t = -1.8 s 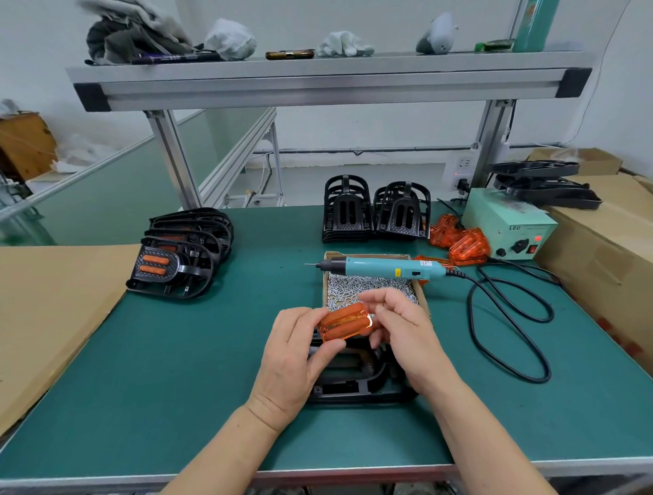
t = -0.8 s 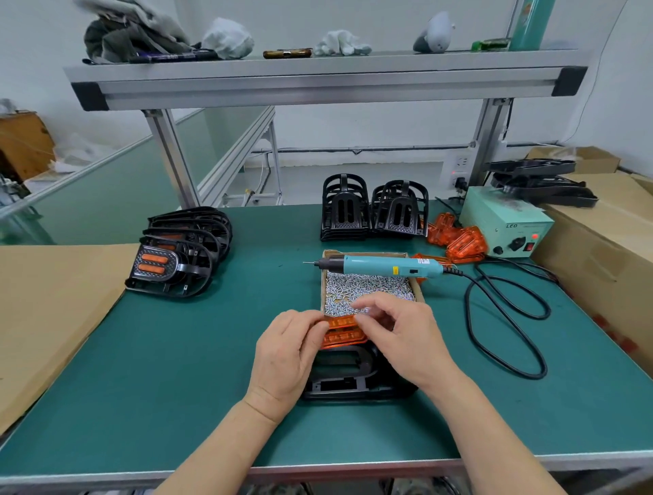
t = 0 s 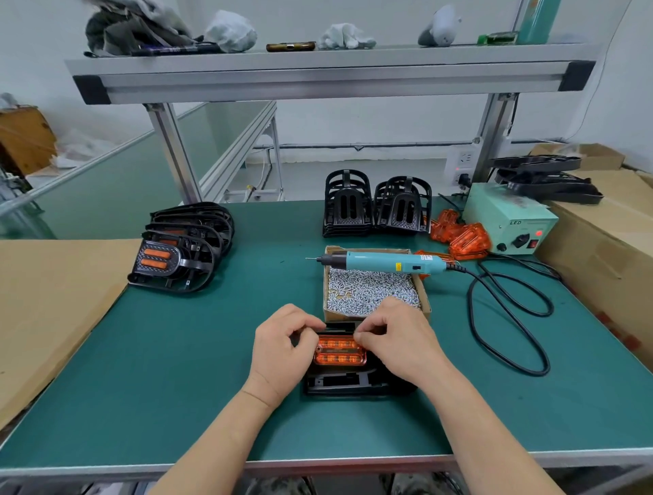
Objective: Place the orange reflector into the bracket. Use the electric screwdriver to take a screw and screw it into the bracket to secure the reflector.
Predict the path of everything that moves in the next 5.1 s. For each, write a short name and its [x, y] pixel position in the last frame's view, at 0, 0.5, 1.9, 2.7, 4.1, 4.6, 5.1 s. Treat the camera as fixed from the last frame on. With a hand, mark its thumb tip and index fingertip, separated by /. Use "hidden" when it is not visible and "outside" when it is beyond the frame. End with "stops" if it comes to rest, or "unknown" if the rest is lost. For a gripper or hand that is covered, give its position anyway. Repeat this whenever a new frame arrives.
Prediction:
teal electric screwdriver: [384, 262] [384, 262] [392, 257] [430, 257] [430, 238] stops
small silver screw: hidden hidden hidden hidden [340, 295] [344, 297] [347, 308]
left hand: [305, 327]/[322, 330] [319, 341]/[327, 341] [318, 317]/[324, 316] [360, 291]/[359, 296] [341, 305]/[345, 299] [343, 305]/[346, 303] [340, 315]/[348, 318]
right hand: [350, 328]/[351, 333] [356, 332]/[357, 335] [392, 233]/[384, 250] [418, 230]/[422, 237] [408, 210]/[414, 218] [413, 212]/[418, 220] [408, 218]/[417, 223]

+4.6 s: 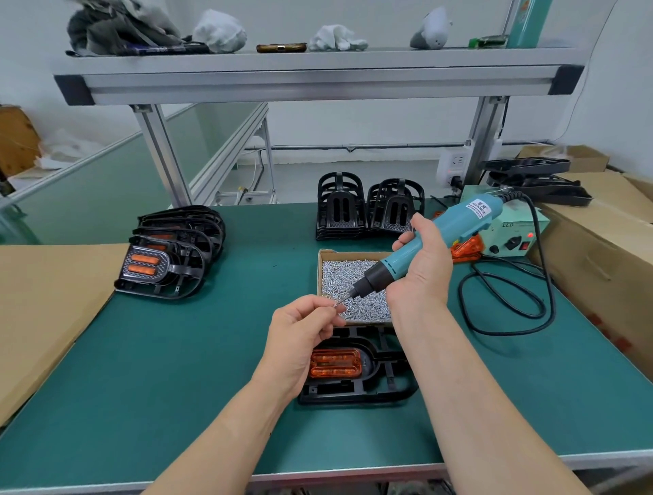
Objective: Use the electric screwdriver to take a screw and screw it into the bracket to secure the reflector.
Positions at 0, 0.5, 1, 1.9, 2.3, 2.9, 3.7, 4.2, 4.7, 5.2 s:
teal electric screwdriver: [428, 243] [428, 244] [433, 246] [409, 257] [402, 258] [430, 245] [447, 268] [451, 267] [440, 252] [433, 252]
small silver screw: [339, 303] [342, 314] [349, 324] [359, 361] hidden hidden hidden hidden hidden hidden
left hand: [337, 311]/[341, 308] [335, 321]/[342, 323] [342, 328]/[346, 327] [335, 358]/[338, 361] [334, 357]/[339, 360] [334, 358]/[337, 365] [360, 306]/[363, 304] [350, 304]/[359, 305] [349, 327]/[355, 320] [343, 332]/[348, 327]
right hand: [407, 216]/[412, 224] [402, 221]/[412, 227] [405, 225]/[416, 233] [370, 252]/[382, 255] [362, 256]/[371, 267] [391, 235]/[401, 238] [455, 244]/[441, 251] [447, 238]/[444, 246] [419, 224]/[425, 234] [410, 226]/[418, 237]

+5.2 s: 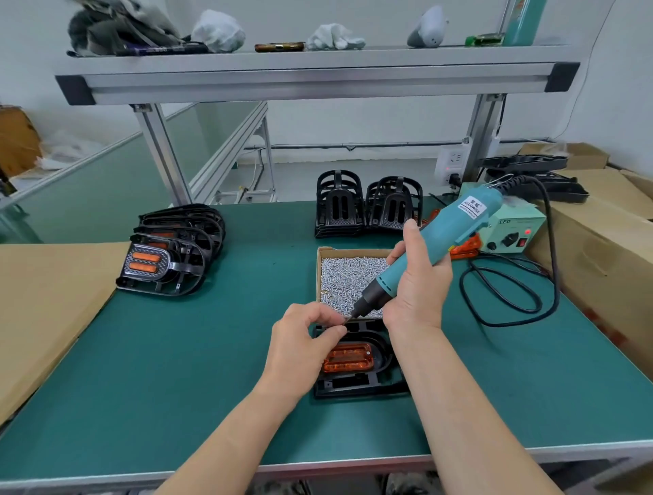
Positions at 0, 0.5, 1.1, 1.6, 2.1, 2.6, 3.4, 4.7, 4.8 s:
teal electric screwdriver: [428, 248] [420, 253] [389, 255] [370, 254] [334, 249] [342, 254] [356, 251] [380, 264] [380, 264]
small silver screw: [343, 324] [335, 332] [326, 351] hidden hidden hidden hidden hidden hidden
left hand: [341, 328]/[345, 323] [336, 332]/[329, 290] [345, 393]/[315, 306] [343, 392]/[310, 304] [344, 389]/[307, 303] [345, 387]/[308, 305] [344, 391]/[310, 303] [343, 388]/[319, 304] [343, 388]/[321, 304]
right hand: [405, 222]/[413, 234] [398, 229]/[407, 240] [355, 239]/[365, 243] [334, 247]/[342, 253] [301, 256]/[311, 260] [310, 255]/[325, 273] [321, 249]/[323, 257] [370, 255]/[376, 260] [370, 263]/[371, 266]

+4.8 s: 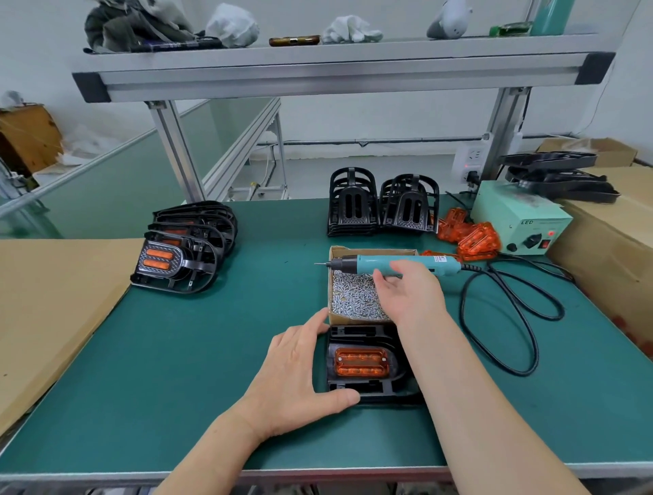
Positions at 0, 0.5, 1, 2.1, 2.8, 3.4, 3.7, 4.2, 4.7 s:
orange reflector: [360, 362] [360, 362] [365, 364] [247, 278] [150, 270] [151, 275] [141, 277] stops
black plastic bracket: [384, 365] [384, 365] [393, 368] [276, 282] [171, 270] [172, 278] [164, 278] [164, 282] [163, 287]
left hand: [356, 394]/[335, 307] [356, 396]/[330, 307] [353, 397]/[328, 308] [273, 306]/[281, 318] [169, 293]/[172, 297] [190, 284]/[181, 325] [209, 289]/[184, 306] [210, 292]/[186, 312] [269, 301]/[252, 318]
right hand: [385, 265]/[387, 267] [429, 297]/[431, 305] [432, 339]/[431, 320] [322, 305]/[302, 325] [306, 331]/[297, 335] stops

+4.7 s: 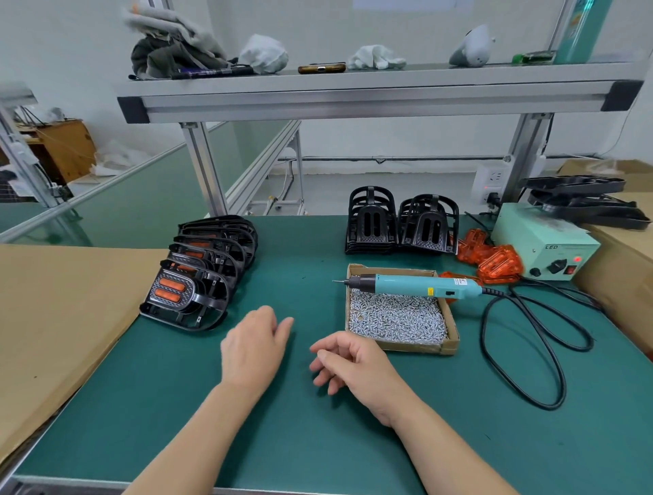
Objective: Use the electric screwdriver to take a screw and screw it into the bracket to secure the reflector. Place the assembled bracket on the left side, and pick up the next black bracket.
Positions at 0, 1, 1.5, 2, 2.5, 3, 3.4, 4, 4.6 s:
black plastic bracket: [428, 223] [428, 223] [429, 223] [423, 200] [358, 268] [339, 284] [339, 307] [362, 363] [377, 382]
left hand: [286, 316]/[268, 332] [327, 325]/[314, 337] [328, 323]/[315, 335] [331, 324]/[318, 339] [340, 317]/[318, 277] [301, 318]/[301, 281] [307, 324]/[313, 322] [315, 328]/[315, 337] [329, 344]/[326, 352]
right hand: [322, 353]/[313, 353] [443, 233]/[443, 223] [460, 255]/[460, 254] [448, 231]/[448, 226] [395, 306]/[393, 289] [355, 324]/[356, 302] [400, 321]/[414, 290] [421, 328]/[408, 319] [425, 345]/[427, 355]

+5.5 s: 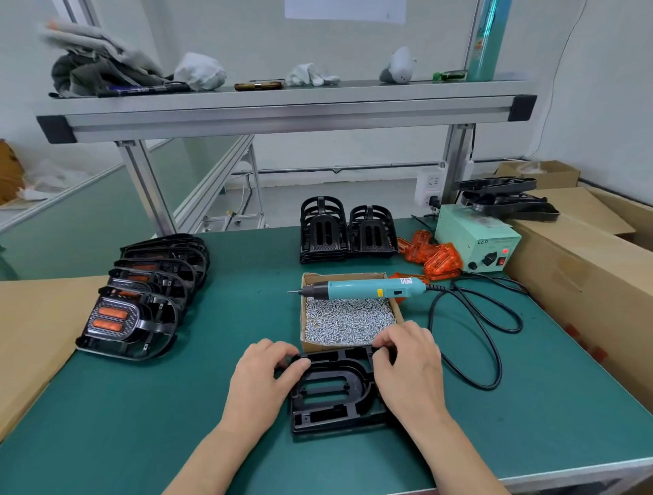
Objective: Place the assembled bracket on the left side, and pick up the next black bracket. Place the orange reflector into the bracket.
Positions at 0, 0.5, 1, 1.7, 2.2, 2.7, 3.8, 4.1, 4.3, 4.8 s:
orange reflector: hidden hidden hidden [402, 258] [349, 326] [332, 360] [319, 356] [321, 369] [324, 376] [324, 387]
left hand: [306, 359]/[298, 360] [304, 356]/[301, 354] [300, 354]/[298, 359] [301, 354]/[299, 357] [309, 361]/[302, 320] [319, 365]/[311, 327] [316, 372]/[312, 339] [312, 380]/[317, 347] [271, 362]/[290, 345] [300, 377]/[307, 378]
right hand: [384, 352]/[376, 349] [430, 259]/[420, 252] [421, 276]/[410, 267] [406, 261]/[404, 256] [351, 323]/[347, 323] [336, 350]/[327, 354] [325, 342]/[321, 325] [335, 367]/[336, 366] [335, 369]/[341, 373] [332, 377]/[336, 377]

